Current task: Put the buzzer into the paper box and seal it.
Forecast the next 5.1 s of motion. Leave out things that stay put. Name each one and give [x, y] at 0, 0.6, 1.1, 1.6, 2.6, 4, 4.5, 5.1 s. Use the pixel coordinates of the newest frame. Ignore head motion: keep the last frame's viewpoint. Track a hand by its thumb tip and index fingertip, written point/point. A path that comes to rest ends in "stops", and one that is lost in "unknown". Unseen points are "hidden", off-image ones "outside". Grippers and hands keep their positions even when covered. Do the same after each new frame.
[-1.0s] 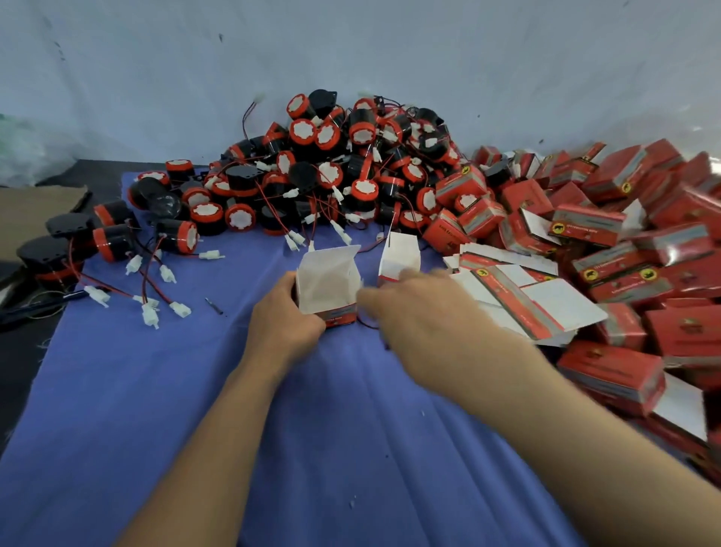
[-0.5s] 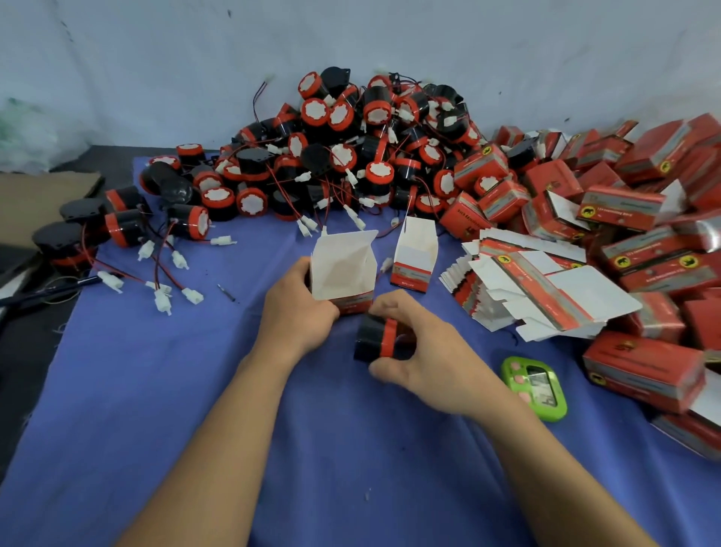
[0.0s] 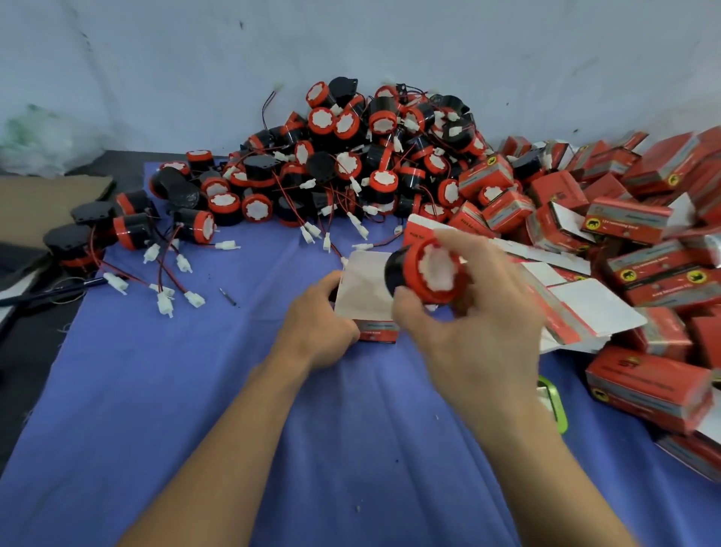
red paper box: [367, 305] [374, 299] [381, 317] [373, 318] [372, 313] [382, 327] [380, 330] [385, 350]
black and red wired buzzer: [428, 272] [362, 312] [364, 315] [365, 317] hidden [371, 321] hidden hidden
open red paper box: [421, 231] [429, 268] stops
left hand: [350, 328]/[365, 296] [349, 341]/[382, 301] [374, 308]/[376, 298] [375, 312]/[378, 300] [367, 301]/[362, 297] [355, 299]/[377, 294] [366, 318]/[380, 288] [351, 335]/[385, 327]
right hand: [410, 285]/[437, 237] [380, 318]/[383, 332] [420, 269]/[464, 225] [388, 297]/[381, 286] [393, 319]/[386, 329] [405, 332]/[410, 309] [384, 308]/[396, 304] [415, 338]/[385, 318]

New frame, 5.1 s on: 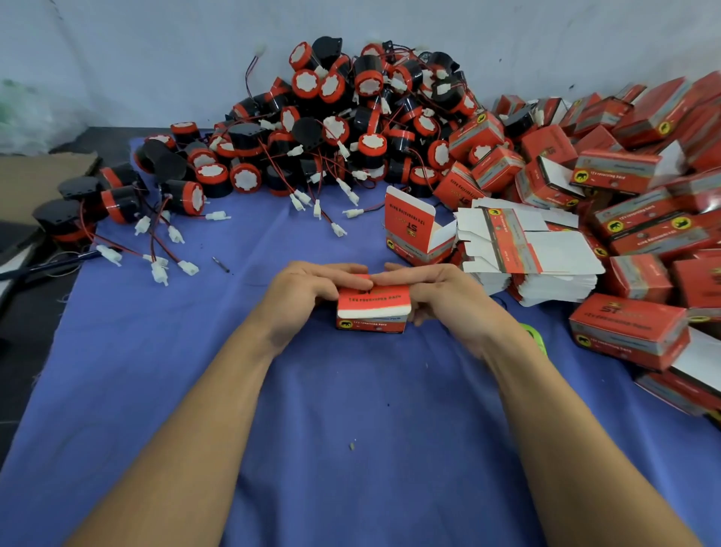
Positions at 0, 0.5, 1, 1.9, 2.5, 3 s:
red paper box: [373, 307] [368, 307] [366, 307] [375, 308] [445, 324] hidden
left hand: [339, 294]/[371, 284] [361, 312]/[366, 282] [358, 296]/[370, 279] [368, 306]/[366, 280] [436, 349]/[421, 280] unknown
right hand: [402, 295]/[371, 276] [380, 308]/[361, 271] [382, 301]/[370, 280] [391, 319]/[397, 279] [452, 364]/[446, 321] unknown

